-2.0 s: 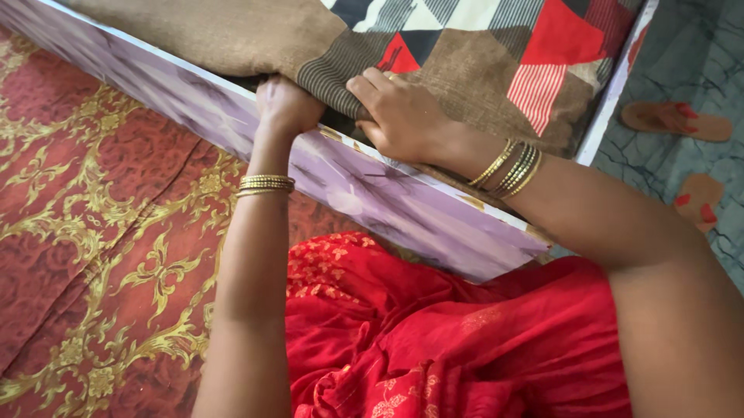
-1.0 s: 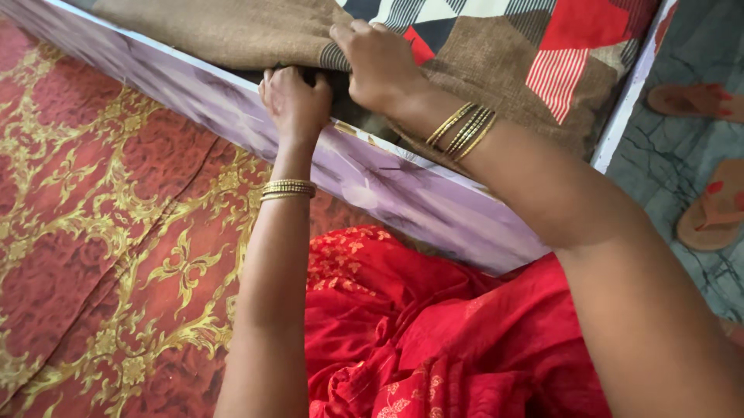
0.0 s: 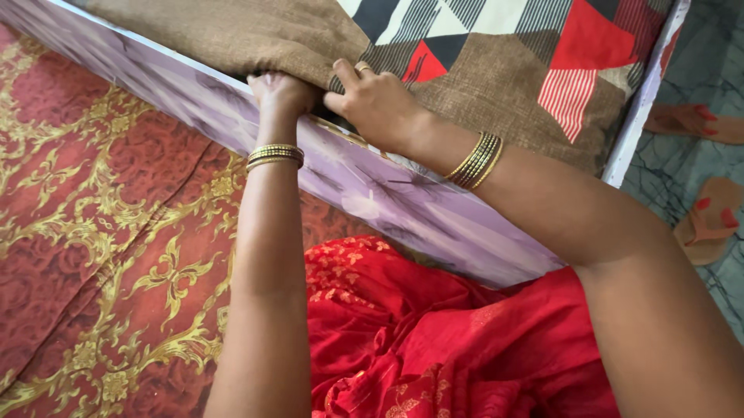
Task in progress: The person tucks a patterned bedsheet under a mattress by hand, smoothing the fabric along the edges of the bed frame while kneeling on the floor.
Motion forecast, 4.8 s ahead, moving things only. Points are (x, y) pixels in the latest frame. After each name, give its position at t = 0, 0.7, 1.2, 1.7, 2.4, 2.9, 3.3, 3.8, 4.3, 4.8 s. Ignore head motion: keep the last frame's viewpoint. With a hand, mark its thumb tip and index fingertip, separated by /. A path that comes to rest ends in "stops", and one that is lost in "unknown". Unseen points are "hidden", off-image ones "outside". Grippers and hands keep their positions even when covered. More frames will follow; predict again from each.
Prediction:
left hand: (308, 95)/(298, 71) (308, 83)/(297, 84) (322, 103)/(323, 89) (308, 93)/(313, 93) (317, 98)/(315, 93) (316, 96)/(308, 95) (348, 123)/(341, 123) (443, 174)/(410, 181) (465, 162)/(441, 149) (461, 160)/(449, 131)
right hand: (350, 105)/(331, 96) (352, 84)/(336, 71) (349, 102)/(337, 86) (350, 105)/(336, 90) (354, 116)/(329, 100) (378, 144)/(352, 126) (452, 182)/(425, 168) (478, 210)/(469, 169) (494, 202)/(483, 111) (515, 134)/(503, 85)

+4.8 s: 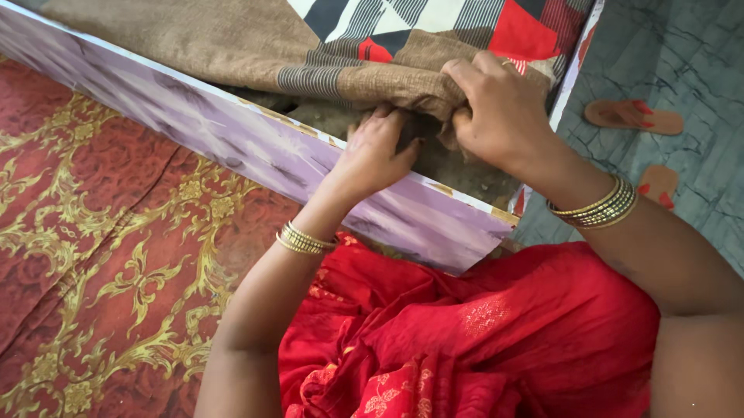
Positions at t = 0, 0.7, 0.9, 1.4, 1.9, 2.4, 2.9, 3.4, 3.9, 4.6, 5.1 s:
left hand: (416, 142)/(405, 116) (388, 129)/(370, 121) (390, 141)/(379, 125) (397, 135)/(383, 117) (395, 128)/(379, 114) (400, 152)/(388, 112) (394, 140)/(376, 122) (397, 147)/(376, 105) (385, 129)/(371, 116) (364, 141)/(357, 138) (397, 155)/(398, 130)
right hand: (461, 113)/(447, 68) (467, 111)/(447, 74) (467, 112)/(446, 78) (467, 120)/(444, 82) (473, 121)/(446, 83) (466, 119)/(442, 83) (468, 126)/(441, 89) (466, 132)/(439, 91) (462, 138)/(432, 99) (459, 151)/(433, 112) (452, 161)/(426, 122)

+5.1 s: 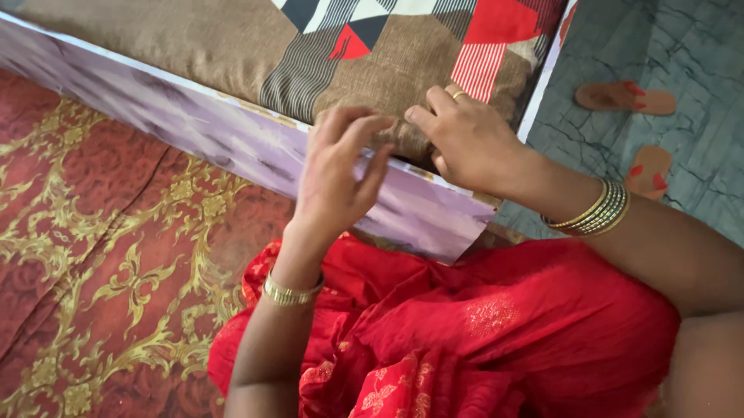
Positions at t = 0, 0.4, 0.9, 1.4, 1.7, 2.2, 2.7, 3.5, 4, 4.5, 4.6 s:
left hand: (384, 151)/(384, 124) (406, 152)/(396, 138) (401, 152)/(397, 132) (401, 158)/(402, 134) (395, 164)/(410, 142) (393, 174)/(421, 154) (395, 168)/(409, 153) (391, 162)/(400, 156) (404, 93)/(370, 46) (408, 96)/(375, 50) (407, 97)/(375, 51)
right hand: (441, 153)/(414, 115) (451, 154)/(433, 123) (451, 174)/(432, 132) (470, 155)/(448, 138) (477, 172)/(448, 161) (466, 171)/(453, 154) (463, 167)/(452, 155) (451, 171)/(433, 165) (458, 173)/(436, 167) (422, 150)/(405, 118) (420, 151)/(405, 122)

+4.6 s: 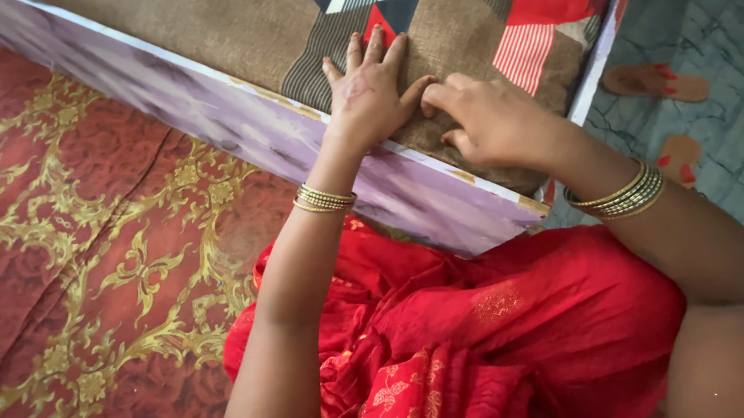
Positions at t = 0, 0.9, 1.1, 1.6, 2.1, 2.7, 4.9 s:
patterned bedsheet: (377, 35) (377, 48) (371, 53) (377, 46) (381, 40) (381, 35) (379, 33)
left hand: (431, 82)/(397, 31) (338, 43)/(289, 8) (338, 46)/(289, 11) (285, 28)/(234, 3) (289, 33)/(235, 7) (265, 17)/outside unknown
right hand: (446, 141)/(430, 109) (398, 125)/(380, 95) (397, 135)/(372, 102) (401, 135)/(383, 107) (323, 110)/(312, 85) (353, 127)/(317, 75) (250, 79)/(259, 58)

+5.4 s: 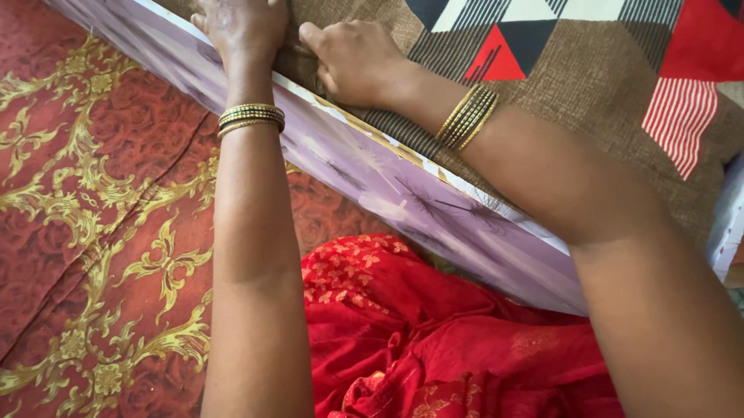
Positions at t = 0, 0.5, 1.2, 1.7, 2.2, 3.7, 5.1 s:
right hand: (324, 65)/(321, 43) (343, 20)/(361, 29) (326, 9)/(341, 15) (323, 25)/(332, 20) (336, 95)/(321, 23) (335, 88)/(316, 40) (377, 109)/(366, 90)

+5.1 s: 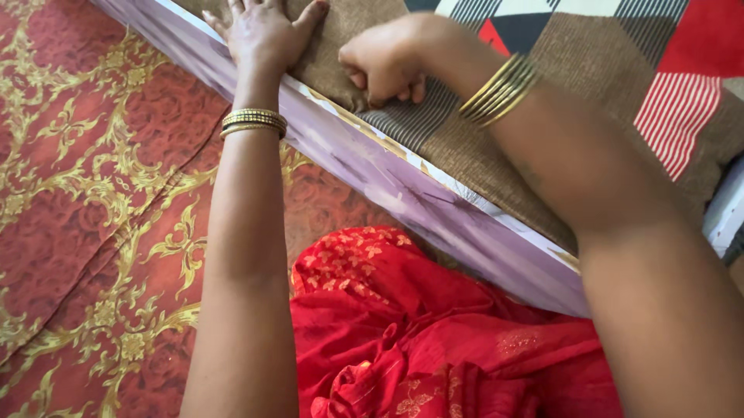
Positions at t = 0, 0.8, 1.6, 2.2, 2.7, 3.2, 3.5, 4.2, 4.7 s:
patterned bedsheet: (493, 44) (509, 37) (485, 49) (488, 38) (488, 37) (486, 38) (466, 39) (465, 36) (467, 32)
left hand: (322, 6)/outside outside outside (414, 56)/(384, 20) (526, 113)/(506, 62) (646, 143)/(628, 47) (632, 161)/(616, 48) (663, 39)/(631, 34) (697, 17)/(656, 7)
right hand: (378, 98)/(368, 79) (425, 119)/(432, 79) (490, 179)/(465, 146) (574, 222)/(489, 176) (550, 183)/(506, 165) (539, 202)/(519, 182) (603, 228)/(550, 192) (682, 103)/(679, 82) (586, 82)/(581, 60)

